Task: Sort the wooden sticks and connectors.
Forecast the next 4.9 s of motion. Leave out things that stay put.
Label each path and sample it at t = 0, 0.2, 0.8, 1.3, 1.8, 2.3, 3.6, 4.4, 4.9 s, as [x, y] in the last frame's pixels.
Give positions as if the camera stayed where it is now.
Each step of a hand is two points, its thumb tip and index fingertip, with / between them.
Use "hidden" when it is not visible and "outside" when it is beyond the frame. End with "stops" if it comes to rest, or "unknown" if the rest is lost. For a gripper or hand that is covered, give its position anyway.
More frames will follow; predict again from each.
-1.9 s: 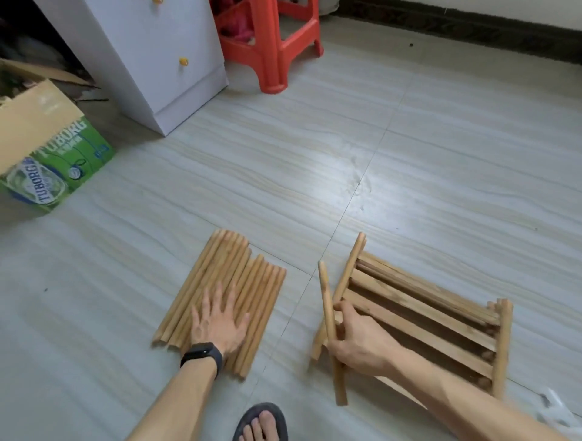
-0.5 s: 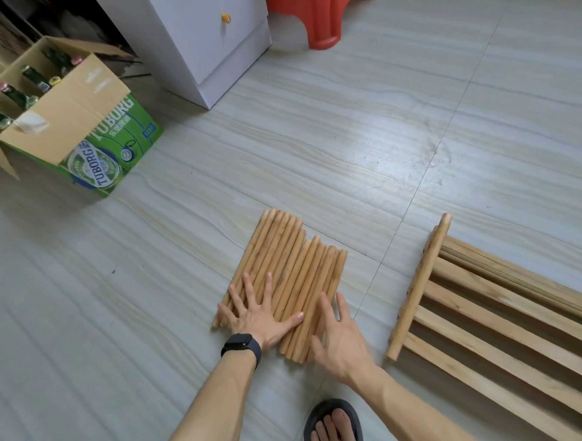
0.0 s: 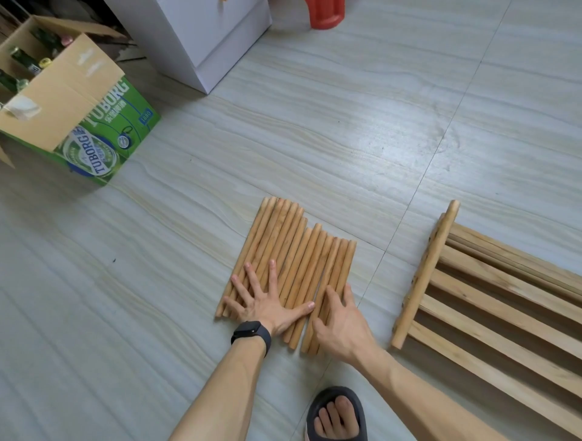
slatted wooden shelf panel: [509, 316] [509, 316] [509, 316] [509, 316] [513, 317] [515, 274] [543, 184] [573, 192] [482, 325]
stack of slatted wooden panels: [505, 327] [505, 327] [505, 327] [505, 327] [511, 328] [517, 285] [550, 193] [562, 180] [562, 180]
left hand: [314, 301]/[268, 260] [312, 299]/[268, 260] [326, 273]/[293, 239] [440, 308]/[409, 260] [421, 298]/[407, 311] [428, 251]/[407, 275] [448, 201]/[440, 189] [460, 225]/[450, 211] [393, 343]/[382, 318]
right hand: [316, 315]/[330, 283] [320, 322]/[330, 287] [365, 295]/[357, 273] outside outside outside outside outside outside

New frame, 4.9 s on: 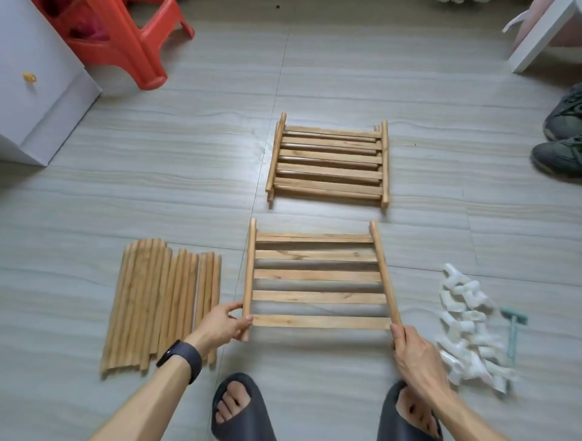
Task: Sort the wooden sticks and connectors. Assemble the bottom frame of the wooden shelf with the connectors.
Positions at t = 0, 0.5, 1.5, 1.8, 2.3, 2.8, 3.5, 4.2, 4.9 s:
white plastic corner connector: hidden hidden [459, 333] [455, 327] [413, 320] [382, 332] [406, 340] [407, 355] [407, 354]
left hand: [251, 316]/[246, 302] [258, 316]/[242, 294] [265, 318]/[261, 281] [268, 312]/[264, 287] [368, 300]/[362, 285] [372, 324]/[370, 330] [407, 353]/[401, 331] [355, 324]/[371, 308] [331, 326]/[373, 314]
right hand: [394, 328]/[398, 344] [388, 326]/[398, 326] [456, 326]/[460, 329] [451, 329]/[457, 325] [420, 331]/[414, 328] [387, 336]/[376, 335] [417, 340]/[411, 337] [421, 359]/[418, 356] [418, 357]/[417, 351]

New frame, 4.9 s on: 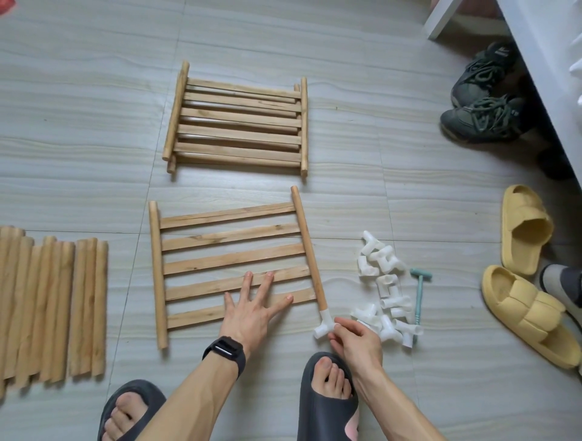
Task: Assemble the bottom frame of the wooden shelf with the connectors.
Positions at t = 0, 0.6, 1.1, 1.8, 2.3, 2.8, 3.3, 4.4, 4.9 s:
slatted wooden shelf panel: [235, 257] [236, 257] [234, 257] [228, 256] [227, 255] [208, 258] [219, 258] [235, 254] [238, 250]
white plastic corner connector: [326, 326] [323, 323] [323, 319] [316, 313] [315, 308] [291, 335] [300, 335] [319, 319] [318, 313]
left hand: [246, 309]/[292, 290] [246, 310]/[292, 293] [245, 311]/[292, 290] [234, 303]/[274, 279] [273, 313]/[278, 277] [296, 342]/[285, 305] [302, 342]/[291, 303] [232, 303]/[241, 272] [234, 301]/[243, 269]
right hand: [336, 327]/[335, 322] [329, 330]/[329, 318] [322, 323]/[327, 316] [323, 316]/[323, 309] [320, 311]/[320, 304] [298, 289]/[292, 295] [295, 287]/[294, 296] [314, 313]/[319, 322] [320, 307]/[322, 308]

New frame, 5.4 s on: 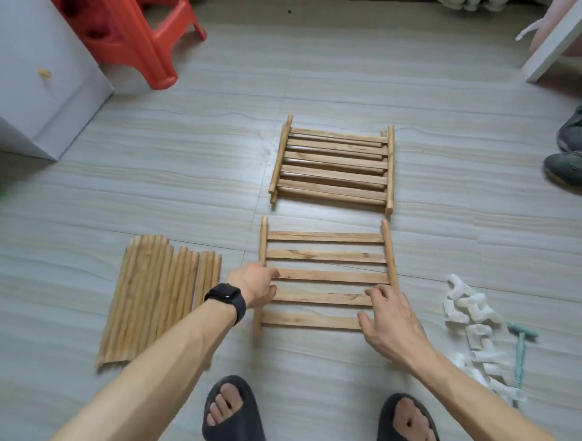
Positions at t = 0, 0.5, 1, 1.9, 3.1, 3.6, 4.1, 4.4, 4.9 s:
round wooden stick: [115, 303] [108, 293] [105, 291] [320, 369] [339, 358] [334, 354] [349, 351] [342, 350] [339, 337]
white plastic corner connector: hidden hidden hidden [401, 354] [404, 351] [400, 352] [413, 339] [413, 332] [414, 317]
left hand: [275, 282]/[278, 270] [124, 339]/[107, 327] [111, 340]/[106, 336] [281, 352]/[286, 341] [322, 347]/[332, 344] [338, 348]/[342, 345] [340, 343]/[348, 339] [285, 372]/[286, 359] [280, 377]/[287, 352]
right hand: [360, 307]/[366, 288] [293, 344]/[278, 304] [289, 341]/[280, 303] [389, 362]/[384, 375] [407, 354]/[410, 346] [404, 356]/[405, 349] [422, 341]/[423, 337] [422, 335]/[423, 338] [421, 319]/[424, 317]

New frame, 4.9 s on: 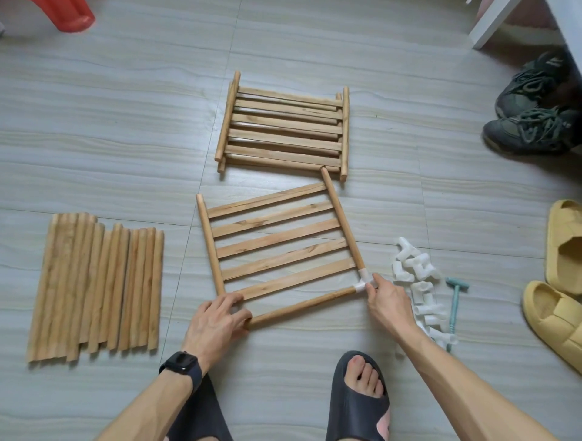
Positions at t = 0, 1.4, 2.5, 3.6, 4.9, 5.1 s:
slatted wooden shelf panel: [278, 239] [283, 228] [283, 228] [283, 228] [282, 235] [283, 236]
round wooden stick: [293, 307] [290, 300] [290, 300] [295, 300] [272, 314] [275, 313]
white plastic corner connector: [406, 249] [398, 238] [230, 342] [218, 315] stops
left hand: [236, 352]/[242, 327] [234, 314]/[240, 303] [224, 331]/[229, 342] [202, 313]/[211, 314] [201, 305]/[215, 310] [207, 307]/[217, 310]
right hand: [372, 282]/[375, 280] [406, 241]/[402, 247] [234, 325]/[232, 330] [254, 315]/[246, 310] [217, 285]/[229, 275] [208, 280]/[219, 282]

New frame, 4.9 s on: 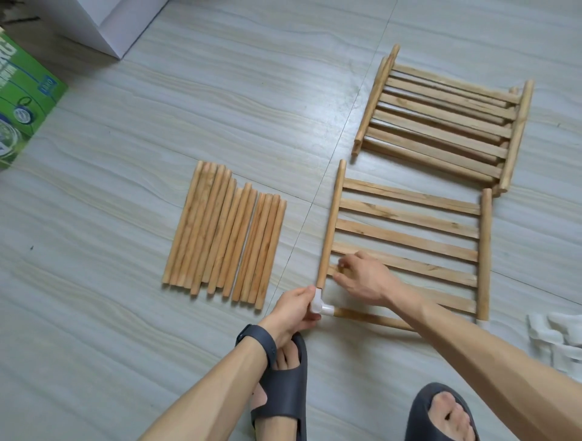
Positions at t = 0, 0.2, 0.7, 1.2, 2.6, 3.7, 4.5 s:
slatted wooden shelf panel: [406, 240] [408, 241] [401, 222] [395, 227] [407, 226] [419, 224] [449, 287]
round wooden stick: [387, 322] [390, 321] [419, 310] [419, 310] [442, 316] [496, 329] outside
white plastic corner connector: [483, 326] [485, 319] [491, 301] [492, 301] [514, 288] [515, 292] [504, 353]
white plastic corner connector: [319, 304] [323, 304] [336, 304] [342, 324] [360, 328] [428, 348] outside
left hand: [313, 286]/[322, 294] [318, 290]/[324, 295] [333, 289]/[340, 293] [338, 307]/[344, 314] [362, 296]/[355, 313] [420, 313]/[410, 324] outside
right hand: [333, 272]/[340, 265] [323, 264]/[330, 268] [325, 258]/[335, 268] [330, 271]/[332, 274] [354, 332]/[380, 331] [410, 346]/[412, 335] outside

